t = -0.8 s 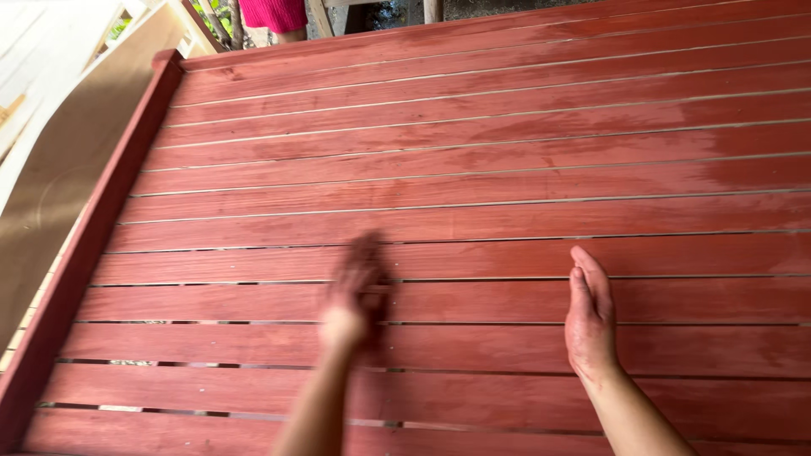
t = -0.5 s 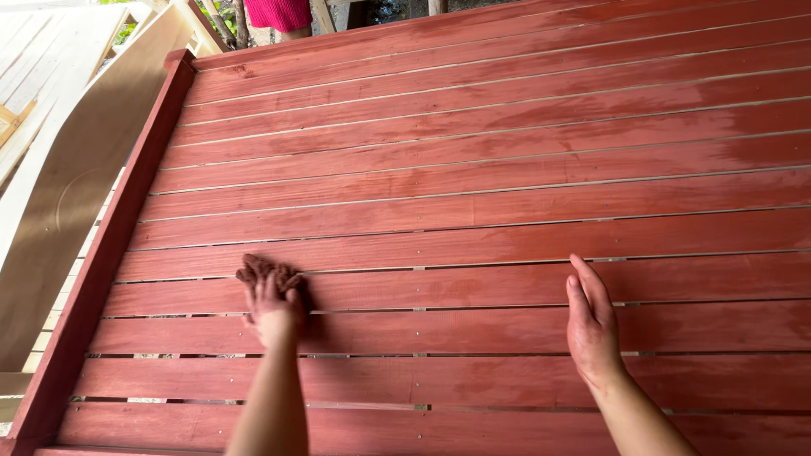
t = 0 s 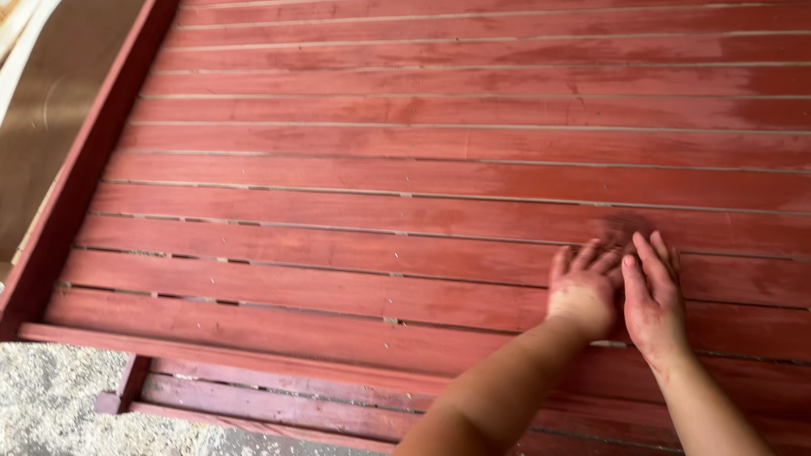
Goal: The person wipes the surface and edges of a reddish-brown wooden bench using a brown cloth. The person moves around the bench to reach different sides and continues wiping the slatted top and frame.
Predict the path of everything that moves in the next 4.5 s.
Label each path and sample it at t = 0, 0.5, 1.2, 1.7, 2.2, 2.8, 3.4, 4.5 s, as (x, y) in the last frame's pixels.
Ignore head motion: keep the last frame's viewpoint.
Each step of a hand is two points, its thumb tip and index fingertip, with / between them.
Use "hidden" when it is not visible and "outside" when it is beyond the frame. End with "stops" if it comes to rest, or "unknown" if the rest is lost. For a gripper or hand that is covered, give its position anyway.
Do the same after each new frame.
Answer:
brown cloth: (618, 247) (301, 251) (552, 294) (267, 262) (425, 293) (449, 325) (140, 274) (296, 225)
left hand: (598, 291)/(615, 257) (313, 261)/(313, 240) (574, 336)/(575, 303) (277, 268)/(287, 245) (434, 337)/(437, 310) (447, 361)/(461, 340) (145, 279)/(148, 265) (306, 245)/(308, 225)
right hand: (628, 261)/(635, 237) (598, 245)/(597, 215) (587, 262)/(590, 235) (512, 258)/(528, 234) (544, 273)/(553, 246) (457, 249)/(461, 224) (324, 235)/(340, 215) (363, 201)/(384, 186)

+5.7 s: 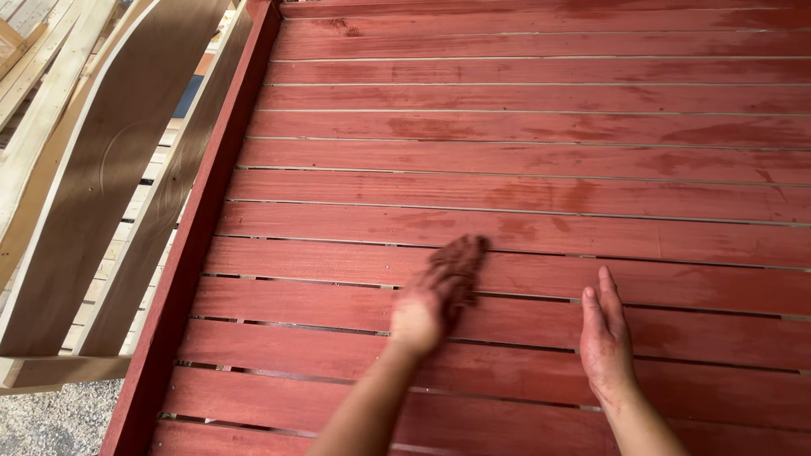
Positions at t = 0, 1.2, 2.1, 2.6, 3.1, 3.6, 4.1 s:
brown cloth: (456, 272) (586, 206) (540, 183) (474, 154) (333, 226) (526, 311) (250, 345)
left hand: (459, 301)/(457, 276) (598, 220)/(614, 183) (547, 205)/(554, 200) (472, 160)/(492, 136) (343, 232)/(342, 219) (529, 341)/(540, 306) (265, 343)/(246, 309)
right hand: (590, 290)/(604, 270) (673, 283)/(696, 264) (659, 298)/(672, 278) (640, 293)/(653, 269) (595, 284)/(603, 257) (601, 311)/(608, 276) (586, 354)/(596, 309)

